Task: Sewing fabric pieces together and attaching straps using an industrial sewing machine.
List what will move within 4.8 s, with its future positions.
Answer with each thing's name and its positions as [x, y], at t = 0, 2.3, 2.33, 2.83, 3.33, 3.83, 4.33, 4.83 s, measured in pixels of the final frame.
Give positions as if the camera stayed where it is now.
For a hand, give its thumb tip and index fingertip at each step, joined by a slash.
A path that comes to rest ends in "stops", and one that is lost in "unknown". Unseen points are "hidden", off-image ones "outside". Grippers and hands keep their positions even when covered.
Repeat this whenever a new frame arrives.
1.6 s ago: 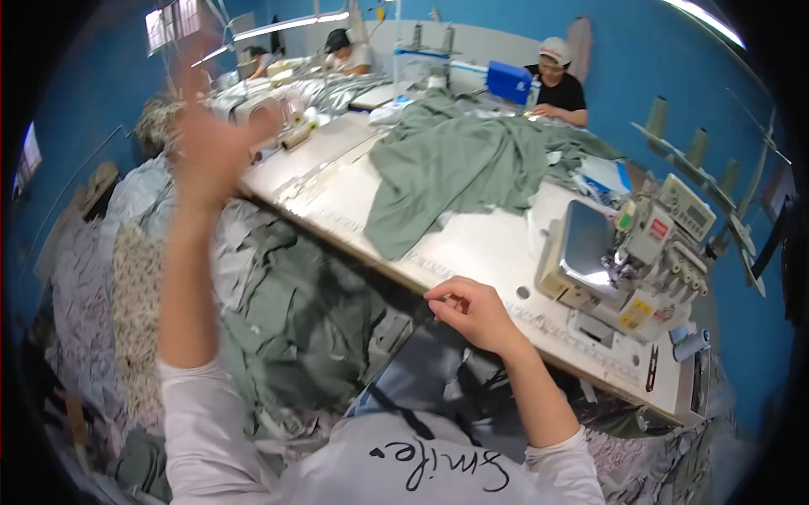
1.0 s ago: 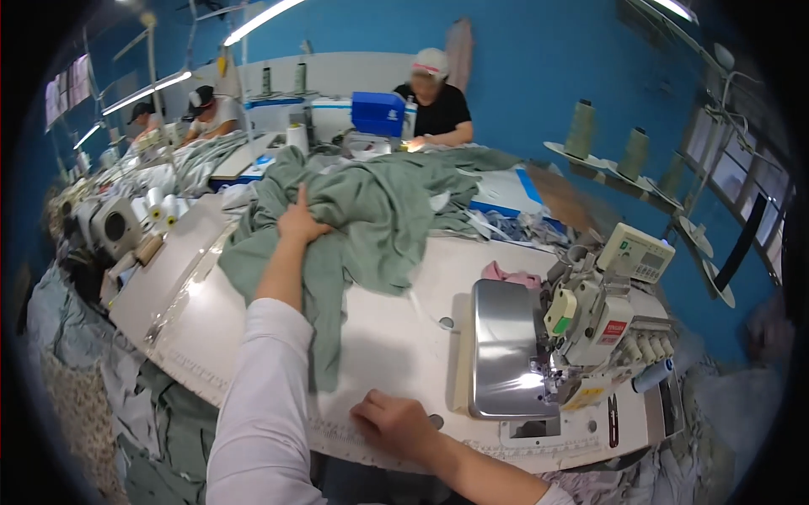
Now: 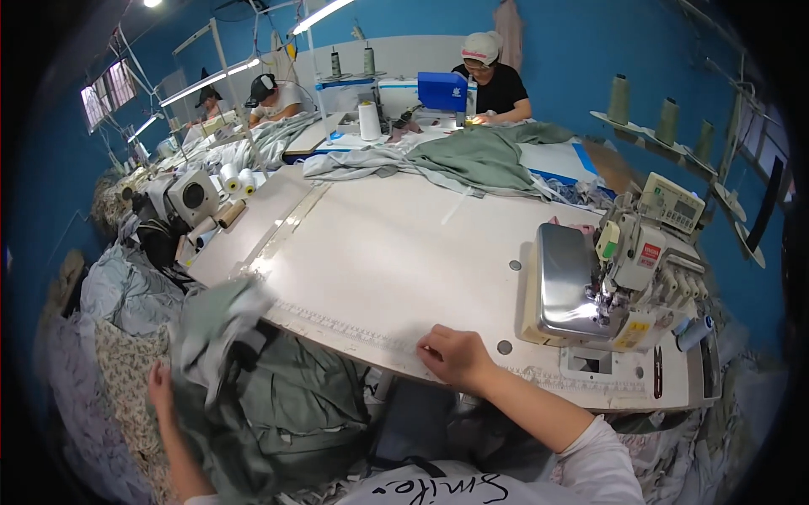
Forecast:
green and grey fabric cover with straps: [234, 379] [190, 444] stops
green and grey fabric cover with straps: [449, 158] [342, 352] [336, 352] [380, 304] [337, 429] [399, 340] [409, 419] [438, 447]
left hand: [159, 370]/[154, 363] [261, 346]/[225, 316] [274, 342]/[236, 313] [197, 351]/[207, 338] unknown
right hand: [425, 351]/[426, 349] [280, 502]/[274, 491] [290, 485]/[283, 472] [440, 377]/[431, 344] outside [742, 393]/[741, 378] [571, 481]/[565, 472] [469, 460]/[462, 443]

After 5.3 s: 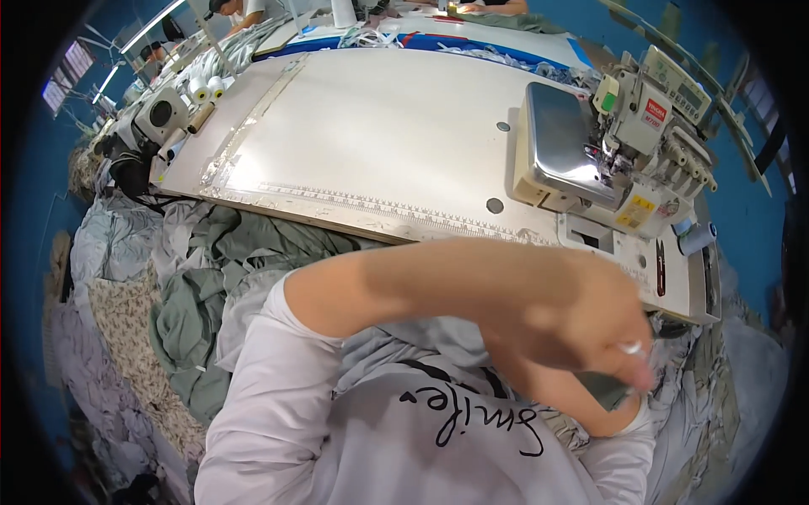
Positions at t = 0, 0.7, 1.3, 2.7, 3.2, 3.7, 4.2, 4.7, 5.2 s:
green and grey fabric cover with straps: [386, 341] [468, 301] [458, 230] [513, 206] [527, 217] [531, 213] [519, 211] [530, 227] [535, 205]
left hand: [610, 375]/[610, 370] [336, 267]/[337, 262] [151, 8]/[152, 4] [562, 173]/[562, 162] [569, 181]/[576, 172] [582, 175]/[585, 167] [581, 222]/[603, 215] [550, 203]/[582, 198] [546, 147]/[579, 154]
right hand: [481, 352]/[475, 334] [640, 303]/[650, 328] [596, 335]/[604, 330] [588, 220]/[599, 203] [595, 200]/[603, 203] [603, 187]/[608, 192] [586, 260]/[590, 249] [580, 230]/[573, 231] [584, 217]/[584, 229]

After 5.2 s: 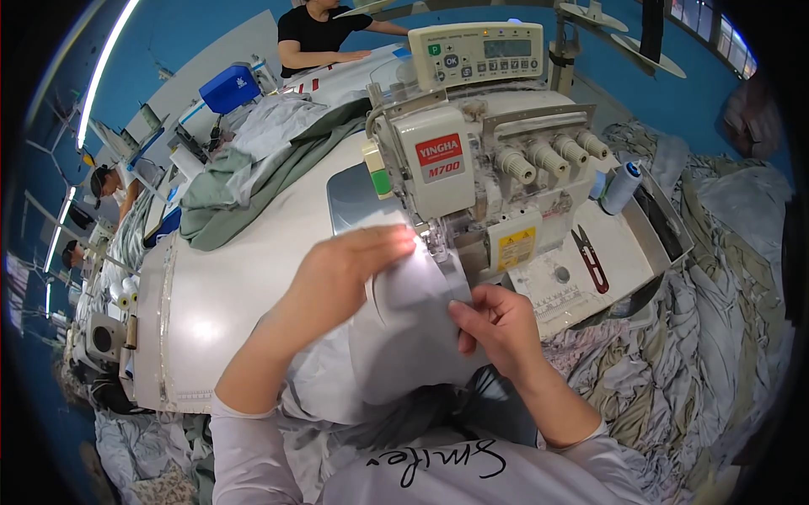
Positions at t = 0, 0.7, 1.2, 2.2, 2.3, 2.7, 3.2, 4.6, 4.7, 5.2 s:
green and grey fabric cover with straps: [386, 341] [375, 328] [357, 316] [320, 279] [340, 276] [366, 311] [326, 290] [357, 295] [356, 306] [336, 301]
left hand: [369, 266]/[408, 246] [287, 381]/[289, 387] [235, 264]/[231, 265] [172, 93]/[164, 93] [210, 165]/[191, 139] [277, 311]/[279, 306] [201, 139]/[199, 137] [312, 338]/[304, 310] [306, 338]/[303, 320] [203, 206]/[197, 189]

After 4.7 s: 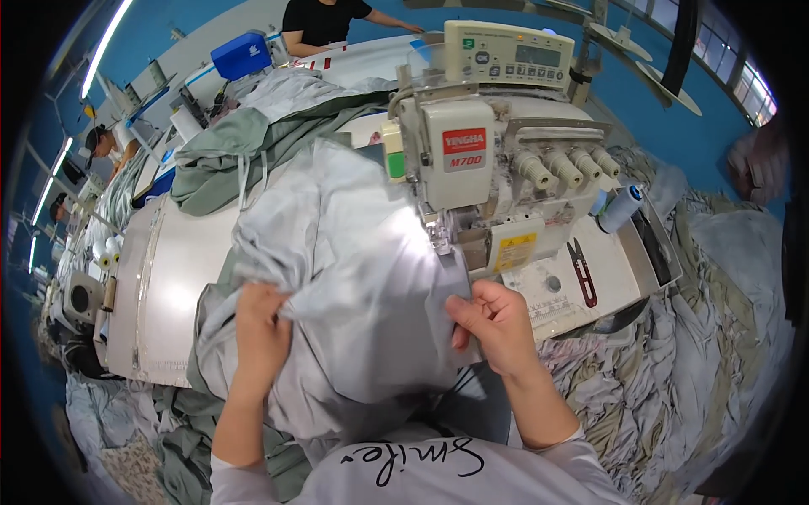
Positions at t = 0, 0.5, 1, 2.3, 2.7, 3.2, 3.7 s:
green and grey fabric cover with straps: [348, 290] [332, 282] [321, 253] [322, 247] [320, 261] [337, 276] [342, 282]
left hand: [291, 318]/[290, 298] [205, 167]/[201, 148] [198, 69]/[193, 57] [199, 58]/[192, 57] [215, 89]/[201, 77] [268, 275]/[267, 270] [233, 169]/[231, 167]

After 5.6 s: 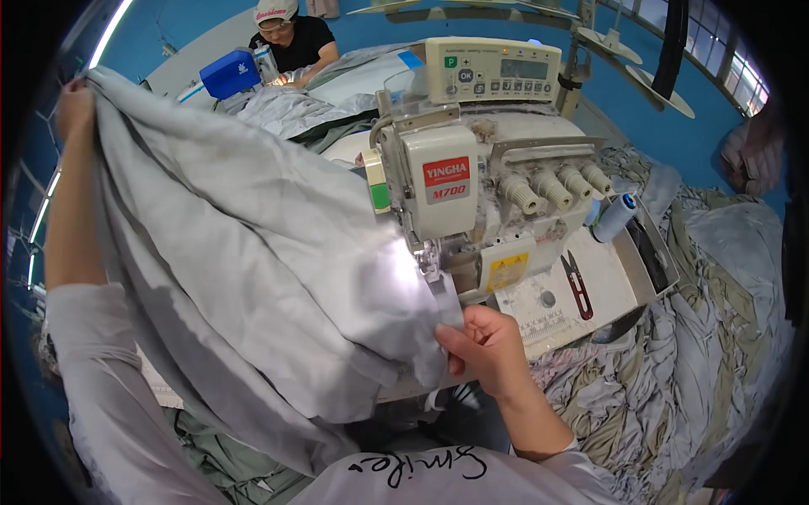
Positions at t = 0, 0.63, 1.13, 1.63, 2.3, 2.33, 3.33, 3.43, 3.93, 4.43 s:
green and grey fabric cover with straps: [278, 265] [304, 294] [284, 288] [294, 281] [257, 298] [253, 298] [273, 333] [270, 326] [281, 325] [283, 314]
left hand: [86, 73]/[78, 80] [248, 241]/[247, 226] [424, 326]/[436, 318] [413, 338]/[432, 316] [382, 274]/[391, 248] [380, 272]/[388, 247] [360, 329]/[370, 318] [372, 336]/[383, 331] [396, 322]/[420, 306] [398, 331]/[427, 313]
right hand: [441, 332]/[449, 338] [454, 337]/[461, 324] [459, 348]/[498, 308] [455, 325]/[450, 309] [345, 419]/[352, 401] [347, 422]/[353, 408] [425, 446]/[430, 430] [438, 439]/[443, 426] [446, 349]/[452, 344] [442, 329]/[453, 281]

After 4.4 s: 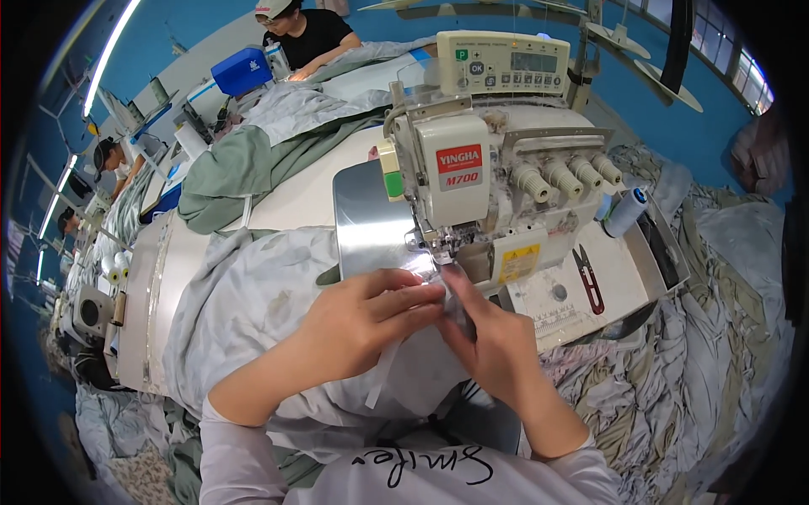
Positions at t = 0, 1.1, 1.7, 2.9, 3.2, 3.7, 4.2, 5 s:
green and grey fabric cover with straps: [284, 309] [354, 328] [355, 334] [348, 292] [336, 272] [335, 299] [302, 353] [303, 395]
left hand: [402, 325]/[432, 306] [356, 313]/[347, 269] [277, 361]/[258, 357] [257, 102]/[251, 99] [278, 16]/[268, 15] [294, 121]/[276, 93] [346, 470]/[335, 455] [271, 457]/[277, 453]
right hand: [447, 322]/[458, 273] [458, 318]/[463, 330] [453, 319]/[458, 324] [453, 320]/[467, 332] [451, 318]/[470, 331] [452, 332]/[458, 334] [349, 440]/[352, 437] [360, 320]/[328, 270]

